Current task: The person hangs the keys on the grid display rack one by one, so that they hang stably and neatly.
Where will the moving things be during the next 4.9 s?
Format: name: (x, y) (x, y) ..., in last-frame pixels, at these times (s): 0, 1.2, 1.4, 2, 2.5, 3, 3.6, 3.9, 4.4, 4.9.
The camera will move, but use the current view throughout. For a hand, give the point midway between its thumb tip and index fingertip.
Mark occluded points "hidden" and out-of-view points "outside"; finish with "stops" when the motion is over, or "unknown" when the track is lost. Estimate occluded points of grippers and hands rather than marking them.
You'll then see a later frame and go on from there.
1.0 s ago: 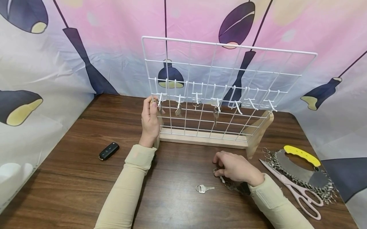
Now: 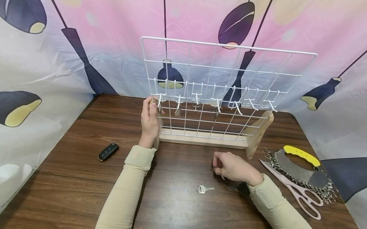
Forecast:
silver key with ring: (218, 173) (214, 168) (213, 167) (220, 147) (237, 133) (239, 125) (239, 124) (238, 123) (235, 123) (232, 120)
right hand: (211, 170) (209, 165) (209, 163) (219, 143) (238, 126) (241, 120) (241, 117) (240, 116) (238, 117) (240, 119)

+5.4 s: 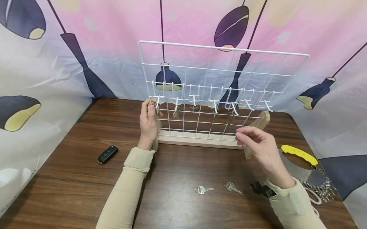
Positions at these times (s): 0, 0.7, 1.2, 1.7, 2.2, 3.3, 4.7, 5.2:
silver key with ring: (232, 187) (229, 186) (229, 187) (231, 192) (232, 192) (224, 180) (235, 142) (248, 129)
right hand: (232, 134) (222, 184) (222, 184) (220, 185) (220, 185) (222, 174) (237, 141) (250, 126)

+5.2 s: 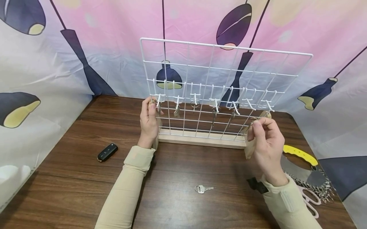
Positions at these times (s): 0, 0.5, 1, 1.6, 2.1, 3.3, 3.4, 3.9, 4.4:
silver key with ring: (249, 128) (250, 120) (249, 119) (248, 118) (247, 115) stops
right hand: (251, 125) (252, 117) (250, 116) (249, 115) (249, 124) (193, 190) (193, 190) (194, 191) (196, 187)

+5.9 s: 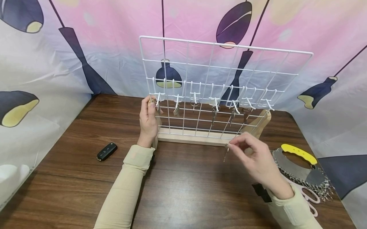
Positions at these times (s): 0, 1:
silver key with ring: (226, 153) (269, 119)
right hand: (225, 147) (274, 112)

